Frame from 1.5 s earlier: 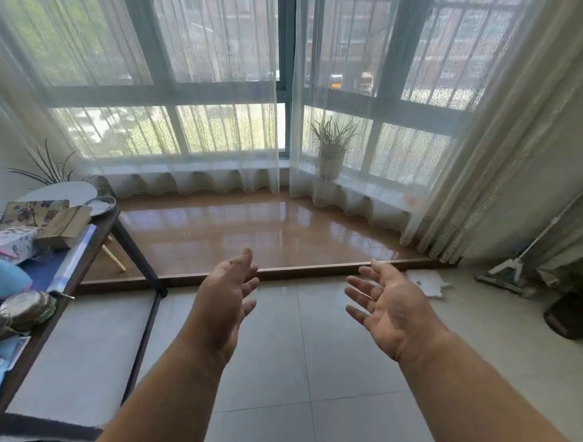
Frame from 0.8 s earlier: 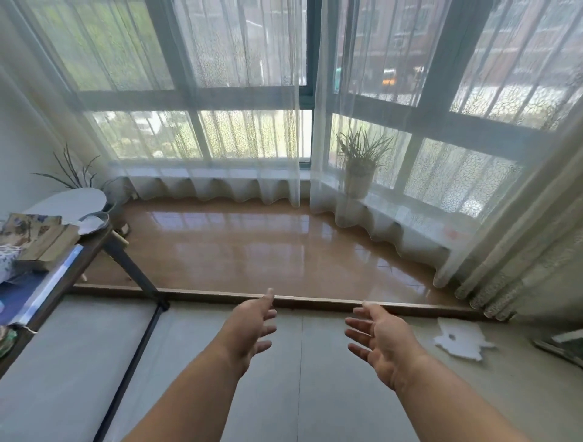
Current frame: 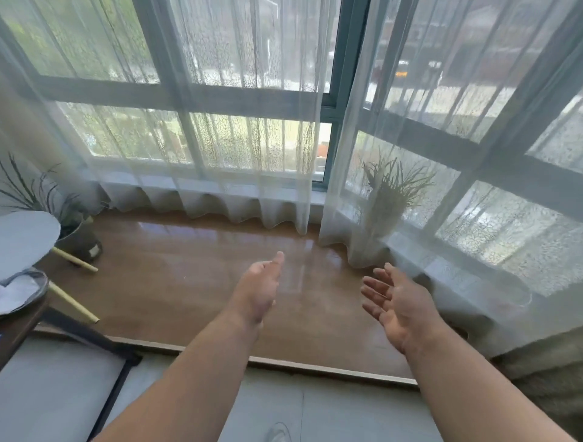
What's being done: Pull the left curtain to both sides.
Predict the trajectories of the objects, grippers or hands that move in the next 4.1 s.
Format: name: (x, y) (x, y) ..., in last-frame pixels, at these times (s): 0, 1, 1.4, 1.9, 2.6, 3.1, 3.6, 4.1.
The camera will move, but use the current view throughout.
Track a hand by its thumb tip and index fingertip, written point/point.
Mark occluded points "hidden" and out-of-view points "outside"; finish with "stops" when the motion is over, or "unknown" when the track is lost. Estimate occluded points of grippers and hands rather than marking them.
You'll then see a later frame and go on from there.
sheer white lace curtain: (196, 109) (196, 109) (196, 109) (196, 109) outside outside outside outside
left hand: (279, 252)/(274, 270) (318, 49)/(312, 75) outside/(291, 27) outside outside outside outside outside
right hand: (384, 268)/(370, 275) (374, 78)/(367, 84) (345, 30)/(341, 30) outside outside outside outside outside

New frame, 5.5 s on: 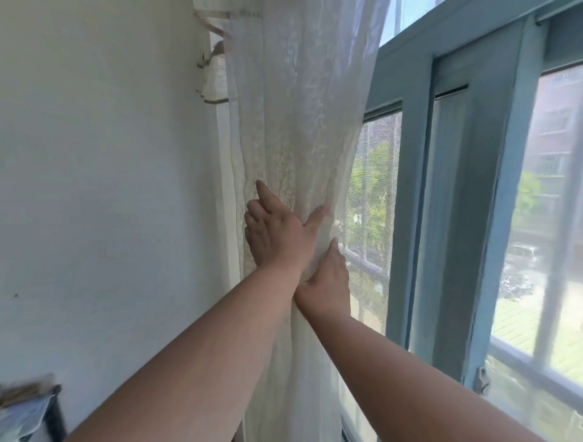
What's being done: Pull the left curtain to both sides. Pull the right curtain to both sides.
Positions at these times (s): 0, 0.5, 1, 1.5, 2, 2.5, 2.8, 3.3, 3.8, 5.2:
sheer white lace curtain: (296, 200) (265, 190) (252, 196) (239, 209) (242, 209) (236, 201) (230, 201) (230, 201) (230, 201) hidden
left hand: (324, 204)/(253, 183) (281, 195)/(239, 180) (265, 195)/(233, 181) (248, 198)/(223, 191) (253, 203)/(229, 194) (259, 200)/(231, 180) (275, 212)/(266, 191) (287, 239)/(299, 240) (317, 286)/(334, 289) unknown
right hand: (279, 269)/(334, 237) (250, 239)/(296, 219) (238, 238)/(281, 223) (236, 237)/(270, 219) (240, 238)/(275, 225) (257, 237)/(291, 229) (282, 236)/(309, 232) (328, 261)/(339, 261) (374, 314)/(388, 326) unknown

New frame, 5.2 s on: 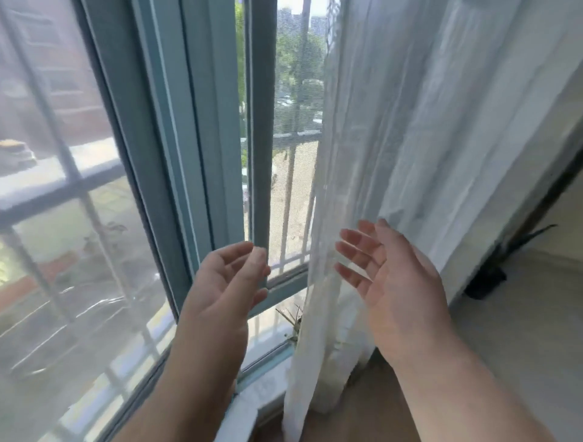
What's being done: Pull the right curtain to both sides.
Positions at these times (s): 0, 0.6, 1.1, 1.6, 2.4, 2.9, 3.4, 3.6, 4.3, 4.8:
sheer white lace curtain: (410, 173) (410, 173) (410, 134) (437, 99) (492, 76) (493, 73) (512, 65) (521, 62) (573, 55) outside
left hand: (255, 261)/(254, 251) (313, 166)/(297, 166) (408, 87)/(346, 69) (473, 60)/(393, 34) (519, 68)/(450, 53) (526, 83)/(472, 75) (536, 83)/(493, 76) (545, 80)/(500, 76) (580, 83)/(537, 79) (579, 96)/(544, 88)
right hand: (381, 227)/(359, 227) (370, 231)/(382, 223) (312, 208)/(393, 191) (347, 169)/(432, 162) (416, 141)/(483, 134) (433, 141)/(493, 138) (463, 131)/(525, 137) (476, 124)/(536, 135) (518, 124)/(566, 131) (529, 125)/(575, 134)

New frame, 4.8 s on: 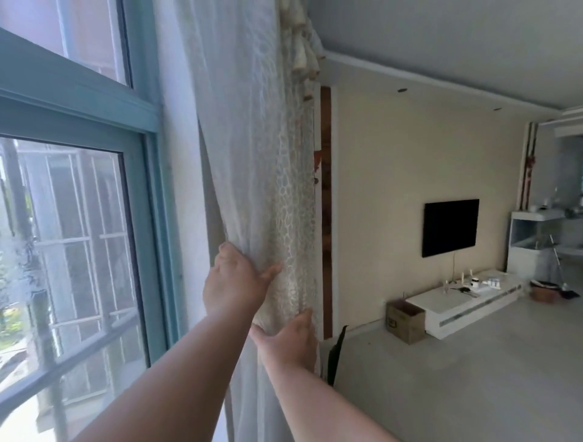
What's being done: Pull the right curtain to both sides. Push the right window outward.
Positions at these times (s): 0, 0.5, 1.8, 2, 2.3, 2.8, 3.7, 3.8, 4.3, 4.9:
sheer white lace curtain: (260, 219) (281, 223) outside stops
left hand: (283, 262)/(236, 257) (297, 268)/(256, 257) outside outside outside outside outside outside outside outside
right hand: (247, 318)/(312, 304) (260, 319)/(318, 300) outside outside outside outside outside outside outside outside

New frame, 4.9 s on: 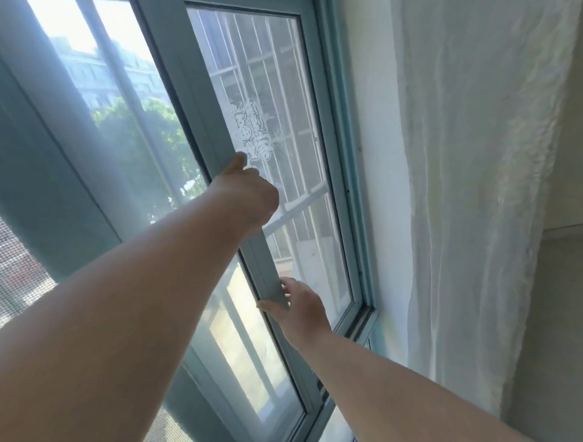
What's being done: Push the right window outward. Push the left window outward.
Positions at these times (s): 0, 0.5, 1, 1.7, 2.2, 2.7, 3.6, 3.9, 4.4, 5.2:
teal-framed sliding window pane: (146, 200) (207, 170) (236, 160) (255, 158) (252, 162) (240, 169) (241, 170) (244, 172) (234, 185) (203, 243)
left hand: (232, 227)/(250, 217) (267, 205)/(284, 197) (294, 188)/(306, 183) (308, 179)/(319, 176) (310, 177)/(321, 174) (314, 172)/(323, 176) (315, 171)/(325, 178) (312, 173)/(323, 178) (334, 187)/(332, 177) outside
right hand: (259, 300)/(273, 282) (288, 270)/(300, 256) (307, 249)/(315, 239) (318, 238)/(326, 228) (318, 238)/(325, 228) (319, 238)/(325, 227) (325, 232)/(332, 223) (327, 231)/(336, 219) (332, 221)/(339, 213) (152, 307)/(136, 317)

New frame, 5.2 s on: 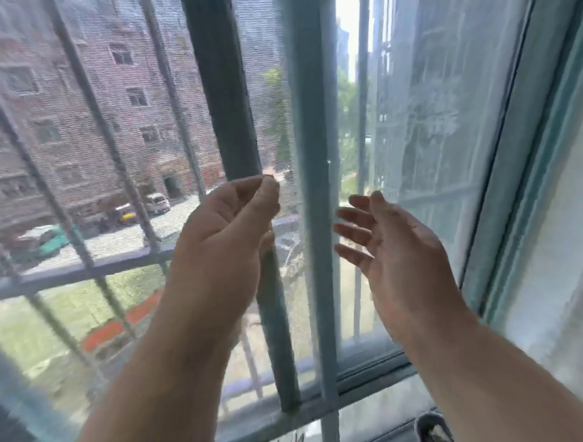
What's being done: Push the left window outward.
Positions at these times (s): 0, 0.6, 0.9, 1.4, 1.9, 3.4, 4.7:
left hand: (271, 189)/(282, 191) outside unknown
right hand: (374, 198)/(351, 205) outside outside unknown

